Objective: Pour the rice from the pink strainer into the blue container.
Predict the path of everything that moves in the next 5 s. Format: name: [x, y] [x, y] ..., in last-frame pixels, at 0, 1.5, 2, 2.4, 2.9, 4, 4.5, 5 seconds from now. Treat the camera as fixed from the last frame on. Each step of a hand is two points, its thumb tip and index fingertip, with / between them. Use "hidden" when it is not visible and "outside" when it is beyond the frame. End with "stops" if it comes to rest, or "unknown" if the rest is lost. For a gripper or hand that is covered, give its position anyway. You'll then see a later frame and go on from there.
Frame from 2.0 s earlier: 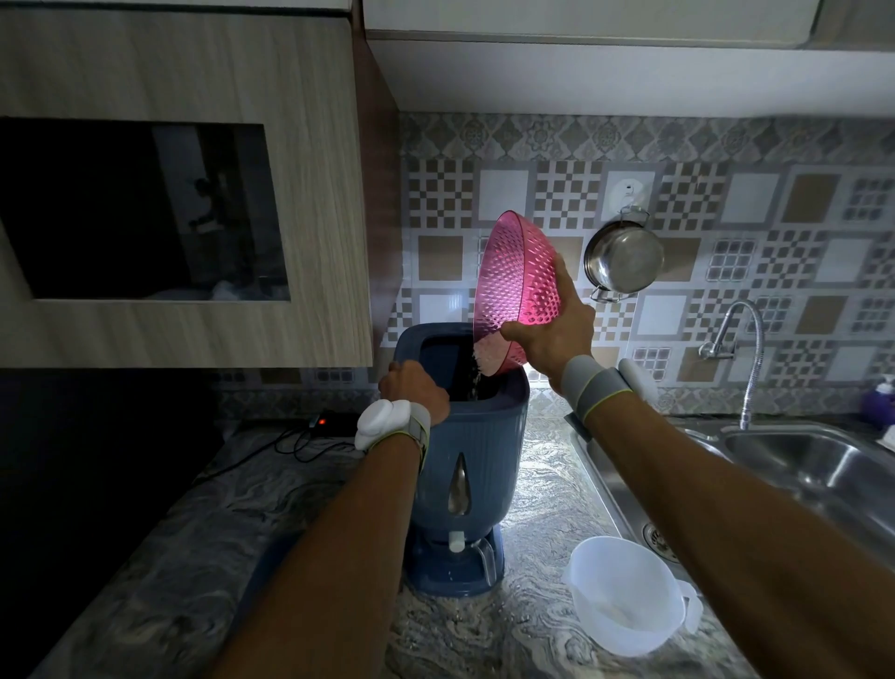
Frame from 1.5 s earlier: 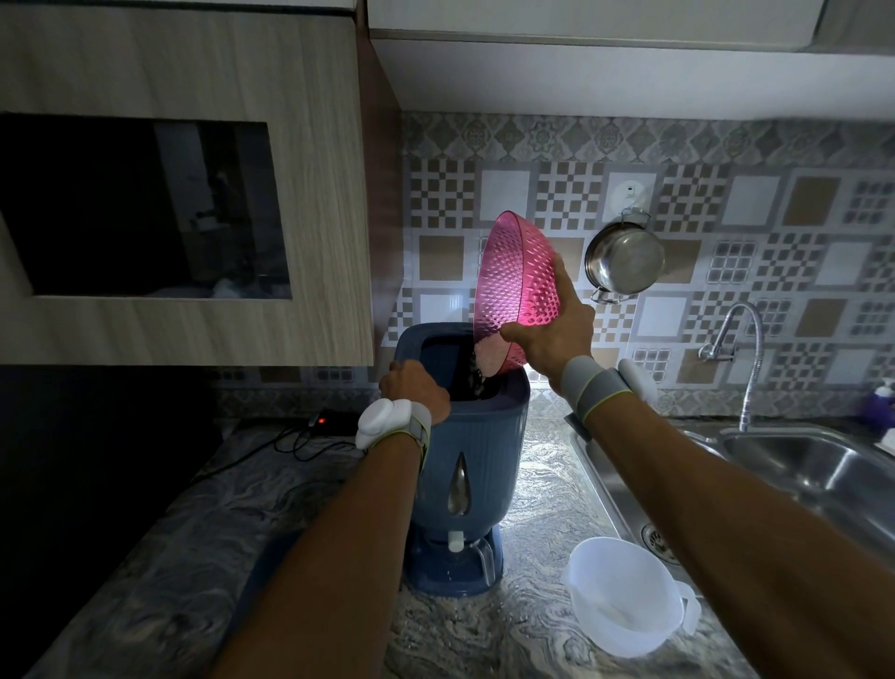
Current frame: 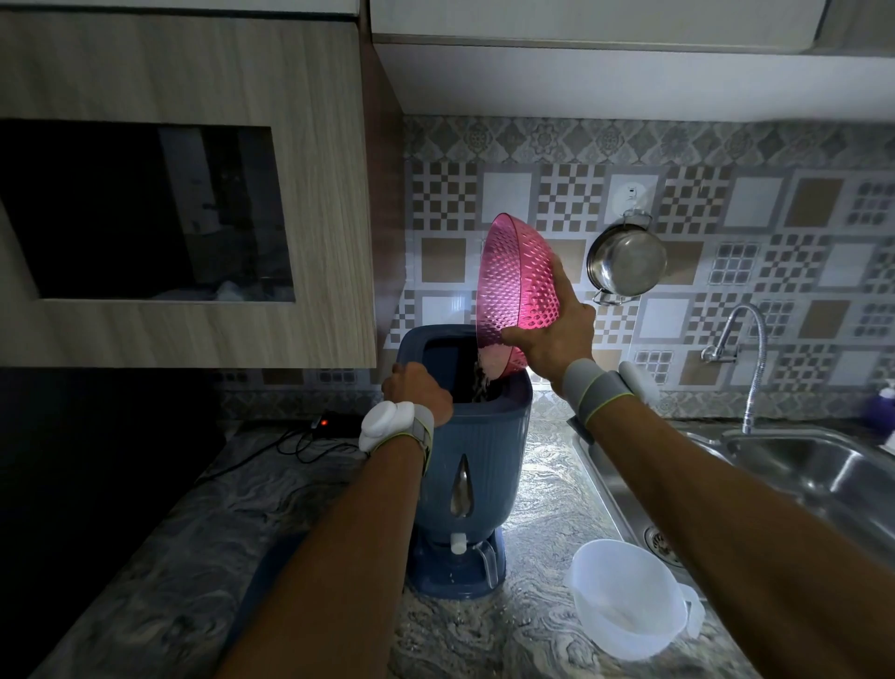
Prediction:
pink textured strainer bowl: [517, 293] [512, 291] [502, 289] [470, 294] [447, 307] [590, 330] [628, 410] [583, 487]
left hand: [437, 394]/[425, 394] [436, 393]/[432, 398] [436, 394]/[425, 396] [437, 395]/[425, 393] [436, 393]/[422, 389] [502, 347]/[500, 347] [575, 416]/[557, 414] [554, 492]/[535, 492]
right hand: [496, 335]/[553, 257] [495, 338]/[548, 257] [496, 346]/[536, 259] [484, 368]/[498, 270] [474, 383]/[475, 287] [661, 369]/[658, 337] [716, 412]/[696, 422] [647, 496]/[638, 483]

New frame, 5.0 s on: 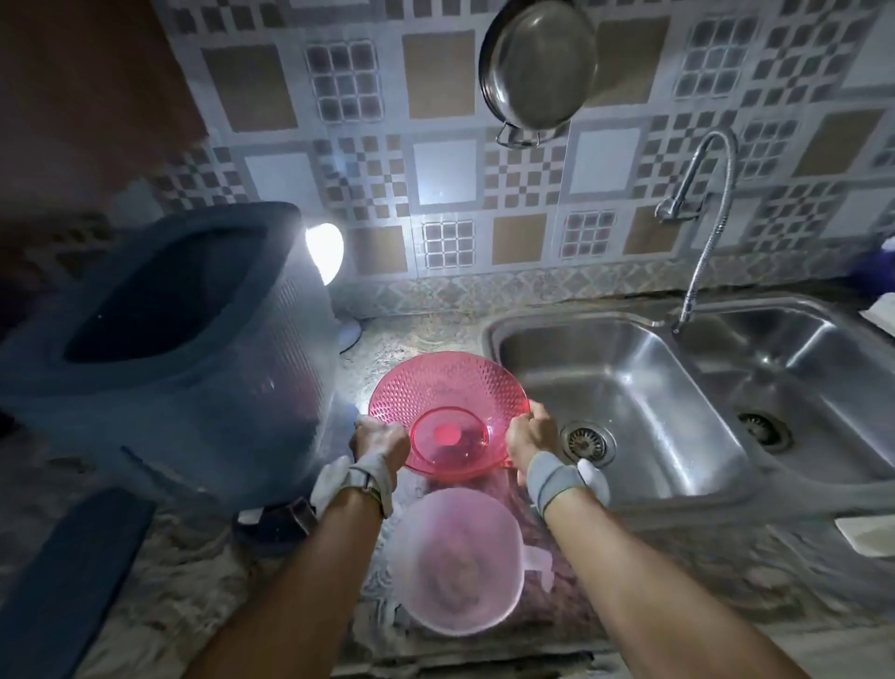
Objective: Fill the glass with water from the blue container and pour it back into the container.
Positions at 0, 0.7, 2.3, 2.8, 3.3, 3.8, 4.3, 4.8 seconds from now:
clear measuring cup: hidden hidden [272, 525] [266, 539] [283, 645] [284, 675] [290, 661] [300, 648]
left hand: [397, 431]/[383, 427] [393, 442]/[370, 440] [226, 539]/[224, 527] [213, 571]/[232, 530] [233, 579]/[245, 530] [278, 577]/[283, 523] [262, 562]/[282, 524] [298, 508]/[301, 497]
right hand: [524, 424]/[522, 403] [506, 427]/[524, 401] [302, 505]/[314, 483] [304, 528]/[316, 512] [343, 598]/[340, 607] [341, 620]/[335, 633] [335, 611]/[333, 622] [346, 596]/[331, 609]

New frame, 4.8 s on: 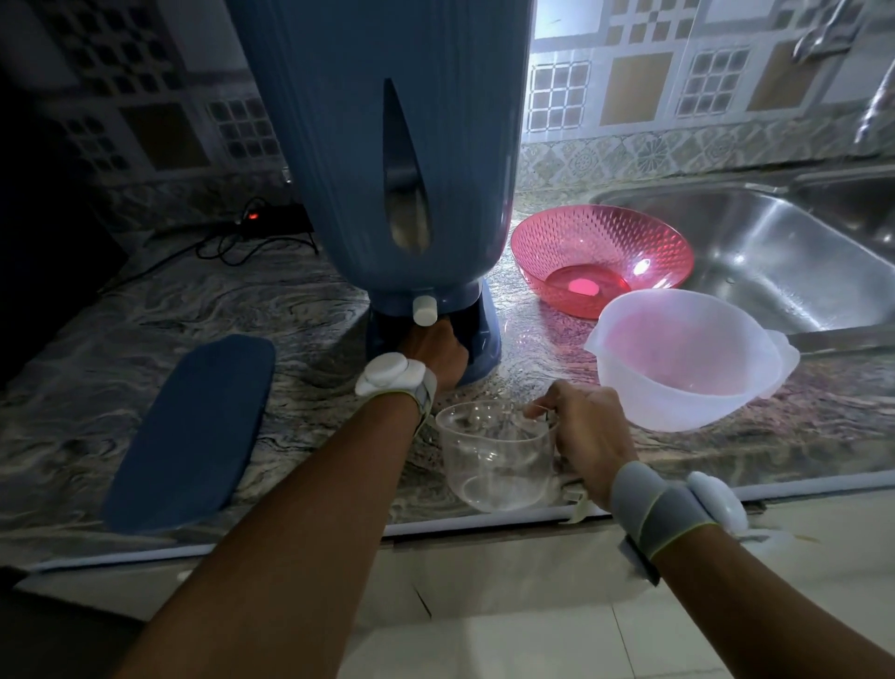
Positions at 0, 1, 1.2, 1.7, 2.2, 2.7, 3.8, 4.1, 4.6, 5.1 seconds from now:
clear measuring cup: [496, 454] [501, 471] [510, 488] [513, 465] [509, 465] [504, 521] [469, 574] [481, 572] [483, 570] [476, 560]
left hand: [448, 339]/[443, 335] [457, 383]/[472, 343] [454, 404]/[472, 363] [461, 366]/[466, 331] [463, 384]/[473, 350] [467, 447]/[452, 403] [444, 490]/[418, 441] [465, 525]/[442, 465] [470, 524]/[451, 462] [427, 417]/[408, 413]
right hand: [547, 395]/[526, 414] [555, 413]/[533, 432] [565, 425]/[544, 443] [572, 402]/[544, 417] [567, 406]/[541, 425] [563, 456]/[556, 485] [510, 533]/[499, 531] [517, 526]/[508, 515] [523, 525]/[515, 516] [530, 513]/[519, 507]

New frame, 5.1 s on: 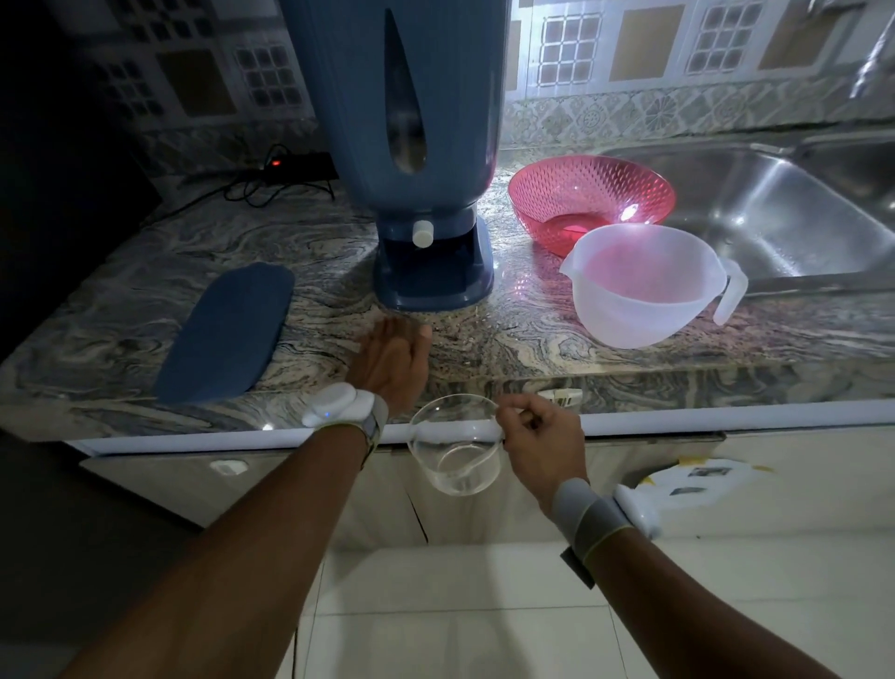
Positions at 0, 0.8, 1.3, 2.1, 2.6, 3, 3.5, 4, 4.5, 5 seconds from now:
clear measuring cup: [456, 444] [485, 447] [485, 444] [487, 439] [508, 446] [519, 447] [502, 439] [503, 437] [511, 445] [532, 449]
left hand: [421, 328]/[407, 331] [478, 409]/[468, 371] [476, 378]/[458, 345] [480, 346]/[465, 334] [510, 396]/[493, 363] [524, 430]/[510, 394] [486, 345]/[473, 352] [488, 328]/[469, 322] [510, 373]/[498, 347] [535, 425]/[520, 385]
right hand: [504, 410]/[495, 403] [516, 406]/[511, 400] [523, 404]/[518, 398] [529, 399]/[527, 391] [534, 400]/[533, 396] [538, 401]/[536, 401] [543, 403]/[541, 397] [549, 401]/[545, 395] [550, 402]/[548, 400] [555, 404]/[554, 403]

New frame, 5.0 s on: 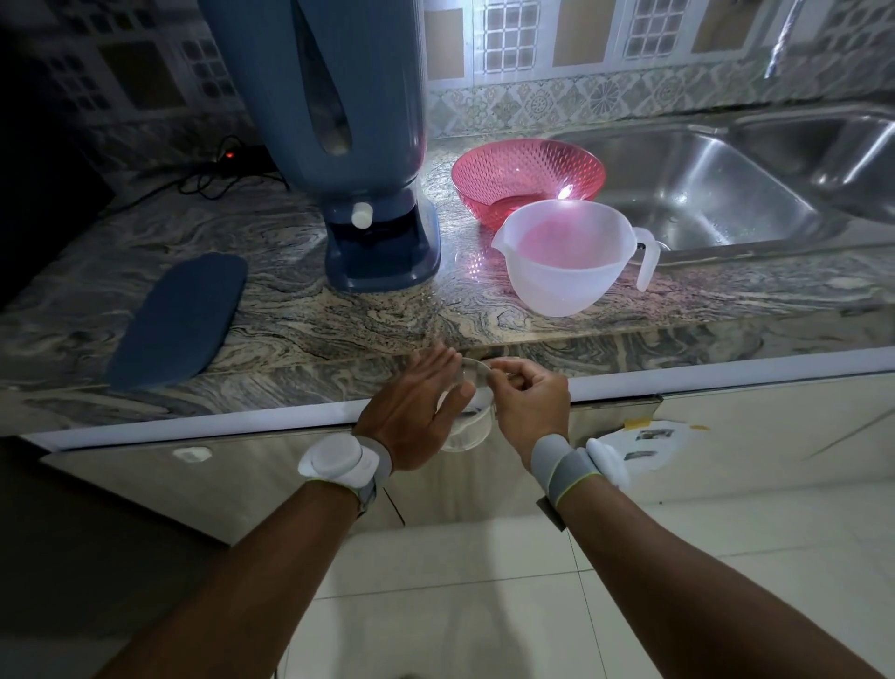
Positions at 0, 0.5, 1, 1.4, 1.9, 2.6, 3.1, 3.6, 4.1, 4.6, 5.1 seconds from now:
clear measuring cup: [470, 410] [463, 403] [463, 401] [463, 401] [473, 413] [489, 409] [474, 393] [475, 392] [475, 409] [479, 410] [487, 412]
left hand: [465, 384]/[457, 352] [456, 330]/[446, 309] [456, 294]/[440, 294] [464, 304]/[451, 291] [474, 356]/[465, 331] [487, 377]/[482, 349] [476, 299]/[462, 281] [480, 274]/[464, 278] [486, 300]/[476, 284] [485, 346]/[484, 322] [488, 387]/[486, 355]
right hand: [490, 368]/[488, 366] [497, 365]/[495, 364] [502, 362]/[499, 362] [502, 362]/[500, 361] [502, 363]/[501, 367] [509, 359]/[509, 362] [510, 351]/[509, 356] [509, 352]/[509, 357] [507, 370]/[510, 380] [505, 362]/[508, 373] [503, 363]/[508, 376]

